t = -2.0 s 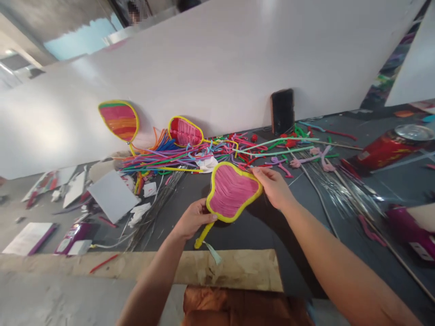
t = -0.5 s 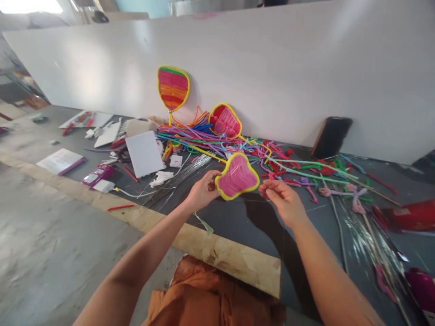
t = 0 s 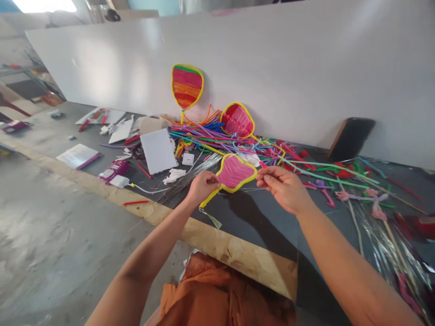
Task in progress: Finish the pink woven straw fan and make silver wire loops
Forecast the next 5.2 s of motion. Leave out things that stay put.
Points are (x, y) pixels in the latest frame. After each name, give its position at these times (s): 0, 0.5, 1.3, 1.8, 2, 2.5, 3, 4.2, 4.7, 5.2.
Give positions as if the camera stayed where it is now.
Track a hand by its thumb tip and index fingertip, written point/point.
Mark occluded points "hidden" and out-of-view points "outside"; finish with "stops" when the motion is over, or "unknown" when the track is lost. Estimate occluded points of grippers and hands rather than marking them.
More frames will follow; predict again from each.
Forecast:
thin bent silver wire: (247, 189) (262, 187) (278, 188) (274, 187) (279, 189) (279, 190) (281, 187) (275, 188) (282, 190) (279, 191)
left hand: (220, 185)/(218, 184) (241, 180)/(233, 179) (280, 186)/(271, 186) (276, 185)/(270, 184) (278, 188)/(274, 186) (276, 188)/(274, 189) (274, 182)/(266, 184) (273, 183)/(266, 186) (282, 194)/(276, 189) (278, 187)/(274, 190)
right hand: (263, 176)/(261, 174) (307, 158)/(300, 143) (282, 188)/(281, 189) (279, 190)/(277, 189) (286, 188)/(282, 190) (284, 189)/(281, 192) (292, 187)/(288, 186) (279, 191)/(277, 188) (286, 189)/(286, 190) (285, 190)/(284, 190)

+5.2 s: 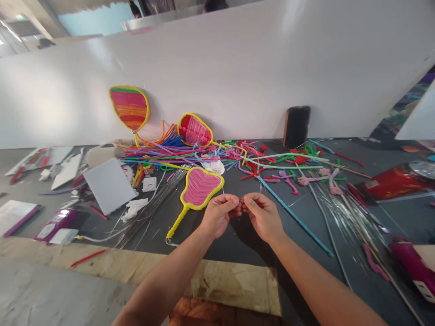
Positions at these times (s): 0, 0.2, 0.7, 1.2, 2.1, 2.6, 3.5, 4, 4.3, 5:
thin bent silver wire: (241, 201) (241, 202) (239, 203) (239, 202) (239, 202) (233, 206) (230, 210) (229, 211) (231, 206) (228, 223)
left hand: (238, 199)/(237, 201) (239, 199)/(238, 203) (238, 204)/(233, 199) (239, 203)/(232, 201) (239, 201)/(232, 196) (219, 190)/(220, 189) (215, 193)/(214, 190) (216, 192)/(214, 190) (208, 183)/(208, 173) (202, 199)/(208, 200)
right hand: (246, 200)/(246, 199) (246, 200)/(246, 200) (244, 203)/(243, 204) (242, 202)/(242, 204) (243, 200)/(246, 201) (242, 203)/(246, 204) (239, 208)/(243, 208) (239, 207)/(243, 207) (243, 204)/(247, 204) (239, 218)/(243, 219)

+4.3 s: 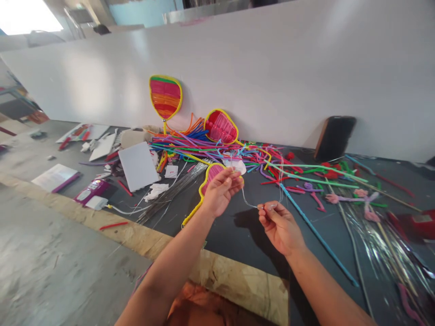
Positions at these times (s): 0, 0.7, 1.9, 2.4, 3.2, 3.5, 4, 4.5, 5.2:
pink woven fan with wavy yellow rim and tassel: (213, 177) (222, 181) (221, 184) (221, 184) (221, 184) (221, 184) (221, 184) (221, 184) (217, 187)
thin bent silver wire: (253, 206) (248, 222) (253, 227) (259, 222) (257, 225) (257, 226) (255, 240) (241, 222) (188, 185)
left hand: (234, 179)/(233, 170) (224, 194)/(228, 196) (248, 215)/(245, 216) (258, 224)/(253, 220) (256, 221)/(249, 222) (255, 222)/(248, 223) (247, 233)/(238, 236) (226, 219)/(218, 222) (185, 196)/(182, 199)
right hand: (266, 206)/(269, 208) (261, 220)/(264, 222) (266, 227)/(267, 228) (264, 224)/(264, 224) (262, 225)/(260, 222) (262, 224)/(262, 225) (280, 221)/(274, 228) (281, 218)/(273, 213) (198, 229)/(188, 219)

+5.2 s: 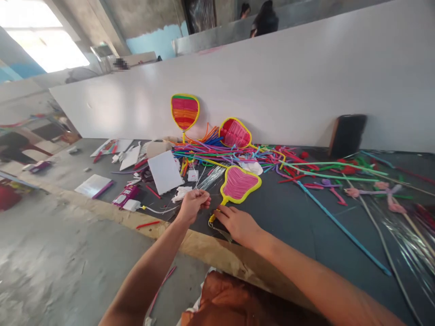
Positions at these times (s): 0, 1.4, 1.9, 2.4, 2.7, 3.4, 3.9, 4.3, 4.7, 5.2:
pink woven fan with wavy yellow rim and tassel: (239, 185) (249, 179) (249, 179) (249, 179) (249, 179) (249, 179) (249, 179) (249, 179) (249, 179) (252, 182)
thin bent silver wire: (213, 184) (230, 168) (289, 201) (290, 203) (290, 203) (289, 202) (287, 207) (287, 207) (289, 203) (282, 209)
left hand: (212, 193)/(208, 197) (250, 187)/(244, 192) (291, 195)/(282, 199) (291, 196)/(285, 201) (293, 198)/(286, 204) (272, 181)/(274, 178) (273, 183)/(271, 178) (276, 182)/(271, 173) (270, 178)/(266, 169) (256, 185)/(265, 184)
right hand: (225, 223)/(214, 214) (253, 222)/(250, 224) (293, 199)/(291, 200) (293, 200)/(292, 203) (293, 203)/(291, 202) (304, 203)/(304, 205) (301, 207)/(301, 208) (301, 207)/(301, 208) (303, 205)/(304, 206) (299, 207)/(300, 209)

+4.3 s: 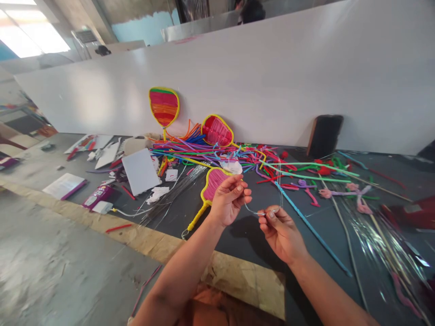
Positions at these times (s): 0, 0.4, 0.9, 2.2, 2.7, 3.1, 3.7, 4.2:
pink woven fan with wavy yellow rim and tassel: (214, 182) (214, 182) (223, 186) stops
thin bent silver wire: (254, 213) (257, 209) (251, 214) (257, 207) (263, 208) (261, 209) (259, 207) (266, 210)
left hand: (244, 187)/(241, 177) (239, 183)/(238, 173) (227, 190)/(236, 189) (234, 181)/(235, 182) (261, 209)/(257, 206) (259, 207)/(254, 208) (255, 206)/(252, 207) (251, 203)/(245, 206)
right hand: (267, 214)/(269, 214) (270, 211)/(273, 212) (266, 214)/(268, 214) (273, 209)/(275, 211) (269, 209)/(270, 209) (268, 209)/(268, 210) (265, 208)/(263, 208) (289, 196)/(279, 193)

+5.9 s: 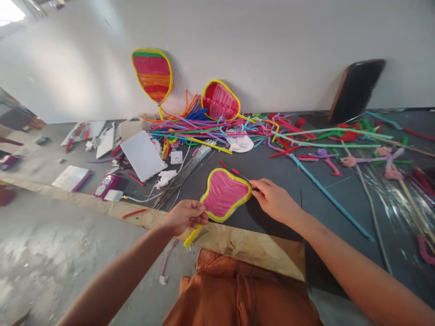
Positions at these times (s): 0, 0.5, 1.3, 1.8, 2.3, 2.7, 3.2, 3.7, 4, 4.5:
thin bent silver wire: (237, 210) (234, 209) (217, 225) (218, 227) (253, 174) (288, 179) (292, 177) stops
left hand: (209, 208)/(203, 213) (206, 209)/(201, 214) (208, 213)/(202, 216) (209, 214)/(202, 219) (220, 185)/(215, 191) (292, 178)/(282, 185) (293, 176)/(290, 181) stops
right hand: (255, 191)/(246, 184) (252, 194)/(242, 186) (240, 206)/(238, 209) (240, 208)/(239, 211) (274, 185)/(274, 172) (292, 183)/(290, 177) (300, 177)/(297, 179) (302, 178)/(298, 182) (299, 180)/(296, 181) (299, 180)/(297, 180)

